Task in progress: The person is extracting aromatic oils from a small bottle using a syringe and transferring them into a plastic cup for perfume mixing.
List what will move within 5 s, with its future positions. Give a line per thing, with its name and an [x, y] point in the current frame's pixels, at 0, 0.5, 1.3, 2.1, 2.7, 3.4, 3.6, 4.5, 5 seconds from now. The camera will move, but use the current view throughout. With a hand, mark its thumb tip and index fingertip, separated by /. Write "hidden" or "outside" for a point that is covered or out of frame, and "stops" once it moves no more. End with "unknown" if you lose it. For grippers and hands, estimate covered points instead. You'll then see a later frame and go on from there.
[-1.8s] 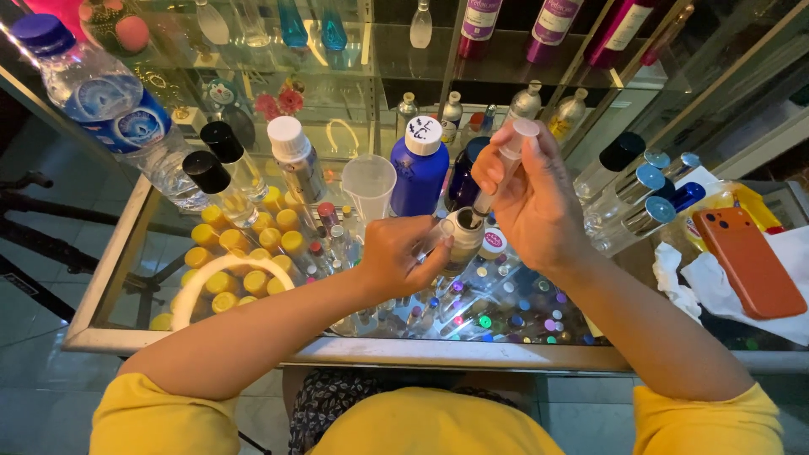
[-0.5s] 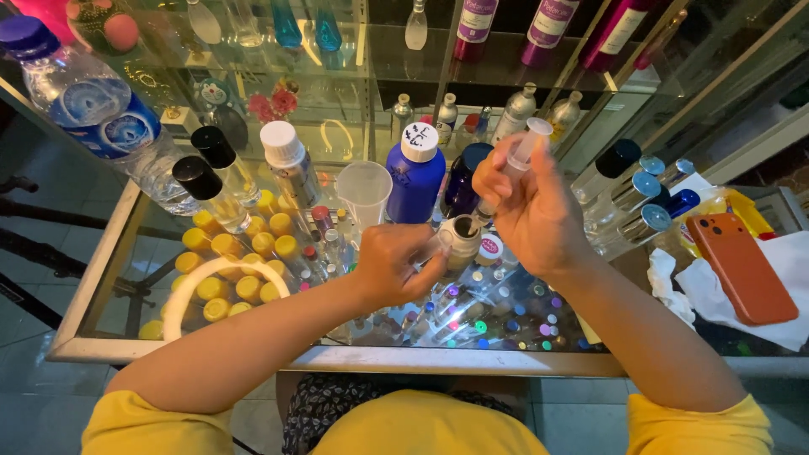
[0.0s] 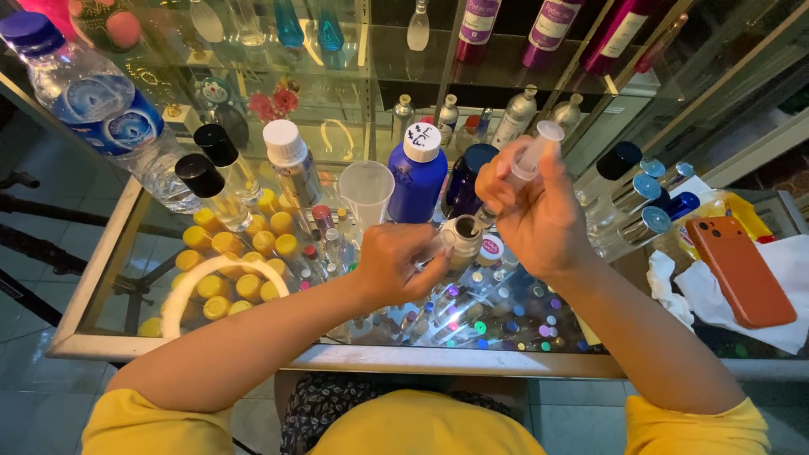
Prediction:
clear plastic syringe with needle: [518, 173] [524, 171] [598, 133] [644, 130] [624, 132] [620, 136] stops
right hand: [559, 149]/[507, 176] [569, 147]/[511, 182] [679, 94]/[594, 134] [776, 93]/[668, 144] [725, 83]/[642, 140] stops

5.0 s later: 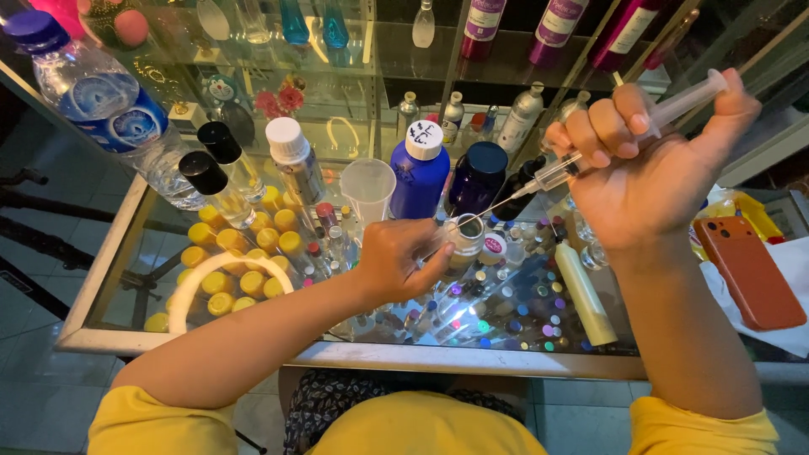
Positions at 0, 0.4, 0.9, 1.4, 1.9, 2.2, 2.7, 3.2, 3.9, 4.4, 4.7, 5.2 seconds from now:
right hand: [726, 82]/[643, 142] [722, 79]/[642, 142] [721, 79]/[642, 146] [720, 79]/[645, 146] [714, 81]/[642, 143] [711, 83]/[641, 143] [711, 82]/[642, 144] [713, 82]/[641, 144] [703, 84]/[644, 144] [702, 83]/[640, 142] [695, 85]/[641, 141] [692, 88]/[636, 140]

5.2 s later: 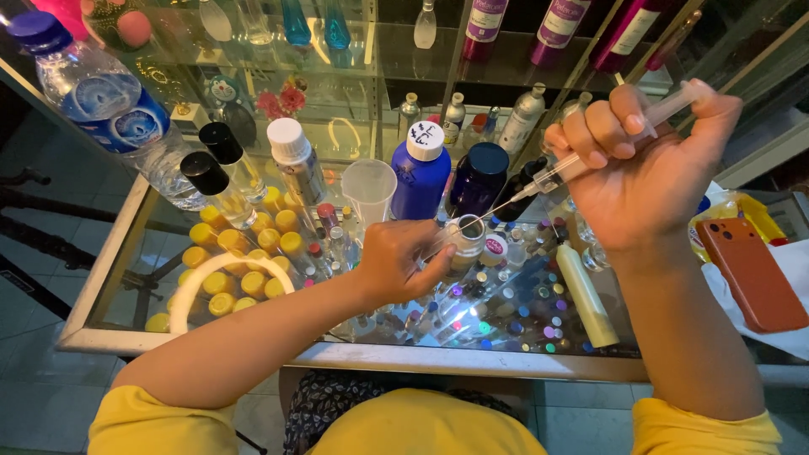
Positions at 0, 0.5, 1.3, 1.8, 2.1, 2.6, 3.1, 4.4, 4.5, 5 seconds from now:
clear plastic syringe with needle: [607, 140] [605, 140] [604, 141] [604, 142] [604, 142] [603, 142] [604, 142] [646, 136] [668, 131] [673, 186]
left hand: [451, 247]/[425, 261] [451, 248]/[427, 260] [451, 248]/[425, 262] [450, 249]/[427, 260] [450, 249]/[426, 260] [451, 248]/[429, 260] [451, 249]/[428, 260] [448, 246]/[424, 260] [448, 247]/[426, 259] [437, 262]/[425, 264]
right hand: [695, 89]/[639, 141] [702, 88]/[639, 141] [690, 90]/[637, 140] [684, 91]/[637, 141] [682, 92]/[638, 142] [678, 93]/[636, 139] [685, 95]/[642, 139] [741, 81]/[696, 128] [764, 76]/[723, 117] [660, 185]/[649, 196]

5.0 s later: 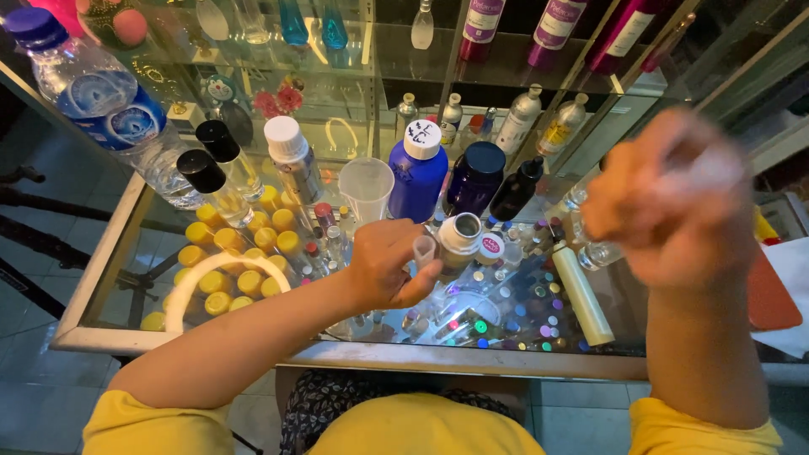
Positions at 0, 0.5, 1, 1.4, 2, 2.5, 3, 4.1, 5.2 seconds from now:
clear plastic syringe with needle: [670, 183] [478, 299] [533, 232] [523, 201] [531, 192] [534, 192] stops
clear plastic graduated cylinder: [421, 255] [423, 259] [488, 185] [480, 168] [488, 170] stops
translucent plastic measuring cup: [367, 191] [367, 191] [367, 191] [380, 194] [412, 210] stops
left hand: [435, 260]/[423, 263] [407, 247]/[413, 236] [376, 159]/[359, 143] [414, 202]/[367, 169] [442, 228]/[407, 195] stops
right hand: [657, 182]/[646, 193] [434, 302]/[436, 255] [489, 220]/[501, 176] [500, 190]/[509, 163] [532, 184]/[522, 157] [529, 180]/[524, 157] [533, 183]/[525, 154] [549, 177]/[525, 156] [538, 172]/[528, 150]

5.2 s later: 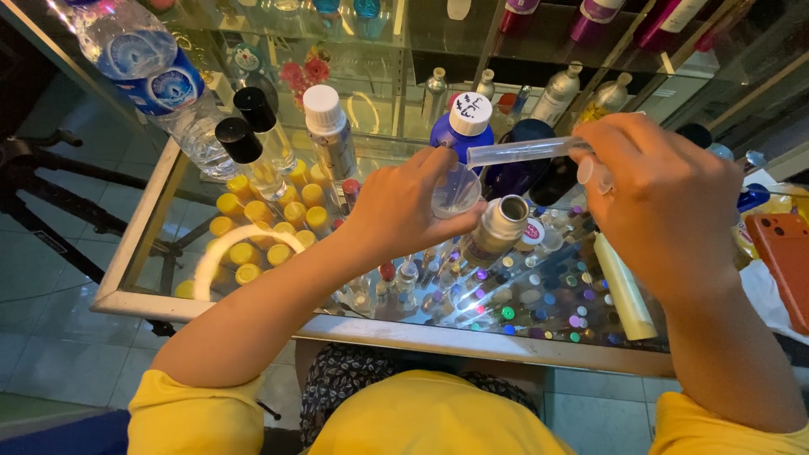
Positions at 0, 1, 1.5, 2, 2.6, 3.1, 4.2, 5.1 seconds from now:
clear plastic syringe with needle: [590, 173] [591, 181] [572, 182] [569, 182] [574, 180] [575, 180] [710, 355] [553, 314]
clear plastic graduated cylinder: [540, 149] [547, 144] [535, 152] [531, 155] [538, 152] [537, 151] [477, 242] [276, 217]
left hand: [483, 211]/[449, 174] [477, 219]/[460, 171] [476, 221]/[463, 167] [478, 220]/[464, 167] [480, 216]/[465, 159] [483, 223]/[460, 160] [417, 312]/[402, 269] [281, 188]/[246, 195]
right hand: [591, 156]/[584, 130] [603, 132]/[583, 123] [589, 140]/[564, 134] [575, 137]/[559, 137] [579, 132]/[568, 135] [592, 135]/[568, 135] [693, 381]/[773, 254] [525, 339]/[513, 317]

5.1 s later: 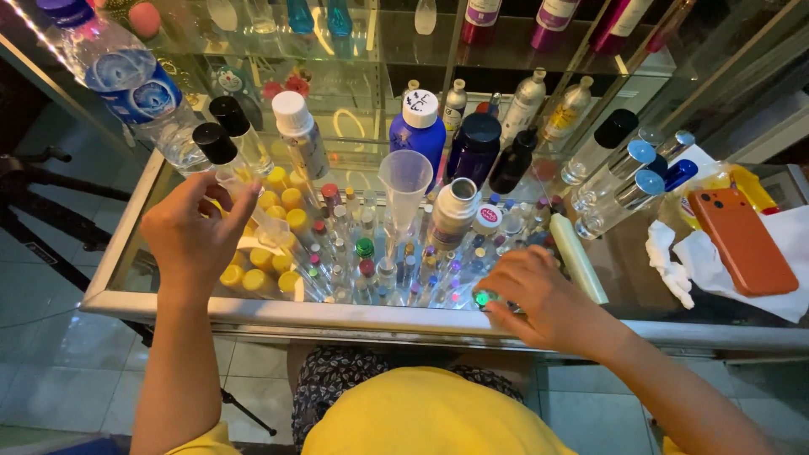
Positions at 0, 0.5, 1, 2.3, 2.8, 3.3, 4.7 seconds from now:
clear plastic syringe with needle: [516, 291] [518, 272] stops
translucent plastic measuring cup: [406, 187] [406, 187] [407, 198] [417, 206] [417, 203] [420, 202] [414, 199]
white screw cap with pink sticker: [488, 217] [488, 217] hidden hidden hidden hidden [495, 201]
small translucent bottle plug: [512, 224] [497, 220] [484, 216] [456, 187] [457, 188] [456, 188] [465, 194]
left hand: [256, 185]/[223, 192] [413, 247]/[360, 170] [432, 216]/[419, 189] [451, 238]/[439, 194] [452, 239]/[444, 194] [451, 238]/[443, 194] [446, 238]/[424, 211]
right hand: [488, 312]/[477, 294] [480, 214]/[481, 192] [474, 224]/[477, 216] [459, 203]/[446, 176] [469, 204]/[447, 183] [469, 202]/[443, 185] [503, 218]/[496, 199]

